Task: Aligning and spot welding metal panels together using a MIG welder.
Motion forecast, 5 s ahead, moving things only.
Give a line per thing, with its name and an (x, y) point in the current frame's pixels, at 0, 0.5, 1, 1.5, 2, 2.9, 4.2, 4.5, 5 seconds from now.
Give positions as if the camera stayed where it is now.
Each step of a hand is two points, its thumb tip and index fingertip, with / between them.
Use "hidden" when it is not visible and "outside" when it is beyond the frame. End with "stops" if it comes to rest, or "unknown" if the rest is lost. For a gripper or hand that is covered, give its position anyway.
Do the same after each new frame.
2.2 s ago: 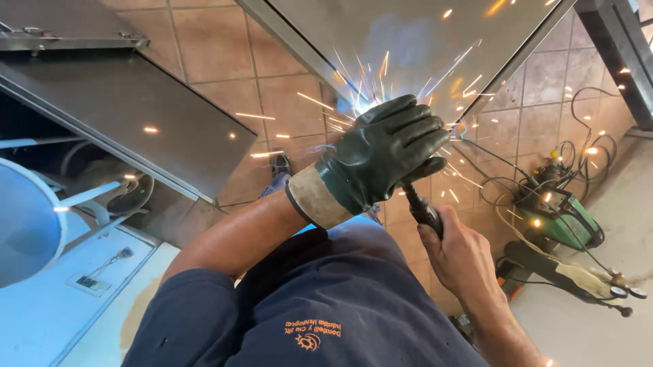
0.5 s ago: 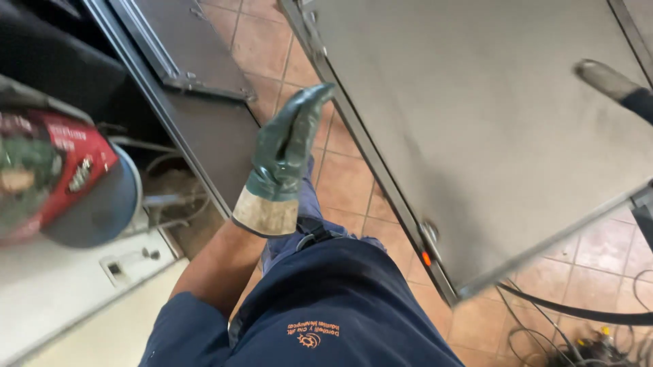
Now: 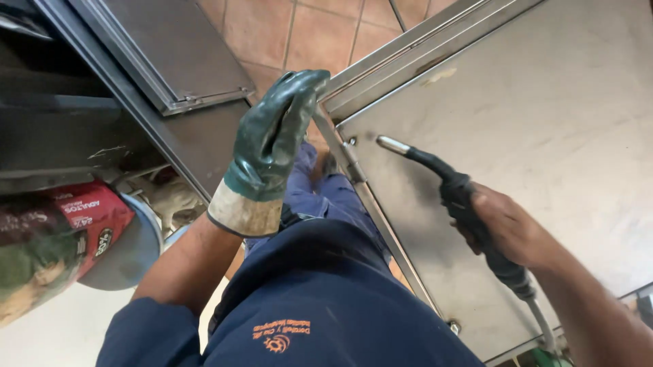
black MIG welding torch: (458, 196) (436, 190) (436, 193) (428, 205) (439, 197) (434, 202) (440, 196) (438, 201) (435, 199)
left hand: (302, 102)/(321, 81) (296, 131)/(329, 71) (420, 164)/(410, 132) (410, 167)/(399, 138) (336, 81)/(345, 61) (421, 151)/(412, 128) (419, 146)/(410, 122) (422, 147)/(411, 126) (423, 148)/(415, 127)
right hand: (479, 199)/(446, 207) (450, 191)/(429, 208) (448, 194)/(441, 226) (433, 208)/(436, 235) (455, 196)/(430, 215) (442, 210)/(443, 229) (452, 196)/(447, 222) (450, 199)/(448, 228) (446, 205)/(448, 231)

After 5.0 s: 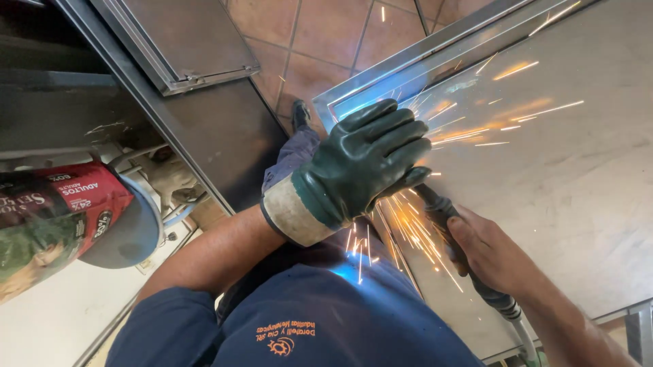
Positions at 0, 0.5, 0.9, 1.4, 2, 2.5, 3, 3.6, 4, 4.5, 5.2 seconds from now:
black MIG welding torch: (440, 210) (446, 212) (445, 209) (439, 214) (455, 217) (444, 215) (447, 209) (443, 214) (448, 217) (443, 215) (442, 216)
left hand: (436, 167)/(429, 144) (381, 102)/(387, 83) (426, 167)/(422, 141) (431, 181)/(423, 152) (387, 110)/(390, 94) (394, 123)/(400, 107) (437, 194)/(431, 161) (434, 181)/(429, 152) (380, 110)/(387, 92) (427, 183)/(423, 156) (430, 193)/(425, 162)
right hand: (450, 218)/(449, 243) (462, 214)/(436, 231) (460, 213)/(445, 237) (451, 221)/(444, 246) (471, 218)/(439, 230) (458, 216)/(437, 235) (459, 212)/(449, 235) (459, 220)/(444, 240) (467, 219)/(438, 234) (459, 220)/(448, 243) (454, 220)/(449, 247)

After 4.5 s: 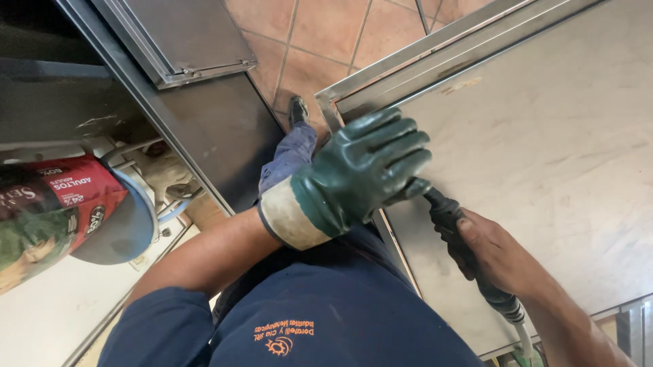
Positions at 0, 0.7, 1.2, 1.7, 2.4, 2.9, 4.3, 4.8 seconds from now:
black MIG welding torch: (445, 213) (444, 214) (533, 311) (463, 292) (366, 265) (368, 262) (381, 255) (372, 260)
left hand: (434, 181)/(429, 153) (437, 191)/(431, 159) (432, 86)/(445, 71) (395, 181)/(424, 159) (305, 167)/(333, 148) (266, 126)/(311, 98) (387, 205)/(394, 176) (380, 181)/(390, 155)
right hand: (462, 218)/(449, 241) (456, 218)/(450, 245) (533, 329)/(520, 316) unknown

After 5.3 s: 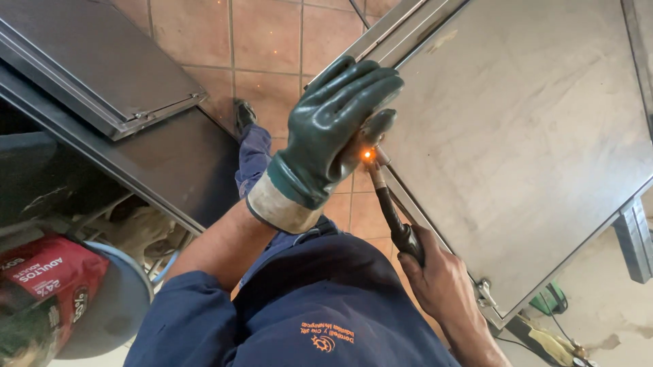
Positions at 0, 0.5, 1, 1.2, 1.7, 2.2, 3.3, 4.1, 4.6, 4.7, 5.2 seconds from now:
left hand: (394, 111)/(397, 86) (429, 168)/(425, 140) (432, 166)/(428, 139) (413, 142)/(413, 115) (390, 117)/(397, 94) (437, 180)/(432, 150) (385, 117)/(393, 94) (431, 180)/(429, 152) (428, 175)/(427, 147) (418, 160)/(419, 131) (402, 139)/(408, 109)
right hand: (406, 257)/(412, 231) (391, 254)/(406, 235) (395, 254)/(411, 239) (402, 259)/(411, 234) (404, 258)/(413, 233) (408, 254)/(422, 239) (404, 262)/(413, 236) (402, 255)/(414, 238) (407, 255)/(418, 242) (408, 259)/(415, 235) (409, 262)/(417, 237)

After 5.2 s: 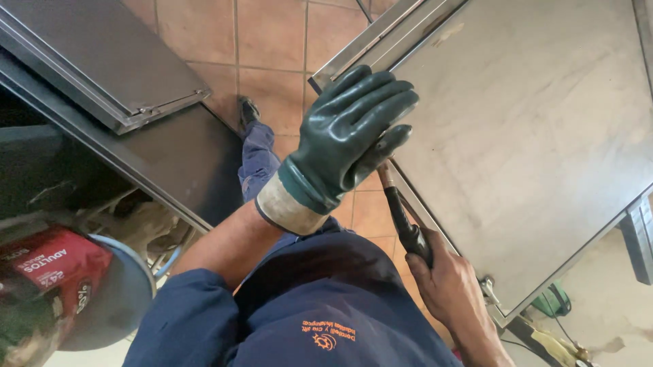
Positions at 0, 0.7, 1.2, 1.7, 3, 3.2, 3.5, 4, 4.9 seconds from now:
black MIG welding torch: (411, 236) (423, 236) (417, 242) (413, 239) (416, 241) (418, 243) (416, 239) (414, 239) (408, 254)
left hand: (409, 131)/(416, 101) (446, 175)/(444, 146) (379, 121)/(399, 96) (419, 179)/(423, 141) (431, 179)/(432, 154) (400, 139)/(409, 113) (401, 140)/(412, 113) (439, 202)/(436, 171) (383, 139)/(404, 118)
right hand: (413, 258)/(420, 234) (420, 255)/(438, 241) (423, 266)/(426, 239) (417, 260)/(424, 231) (415, 258)/(424, 238) (421, 264)/(427, 242) (417, 259)/(425, 238) (414, 255)/(424, 239) (411, 274)/(410, 253)

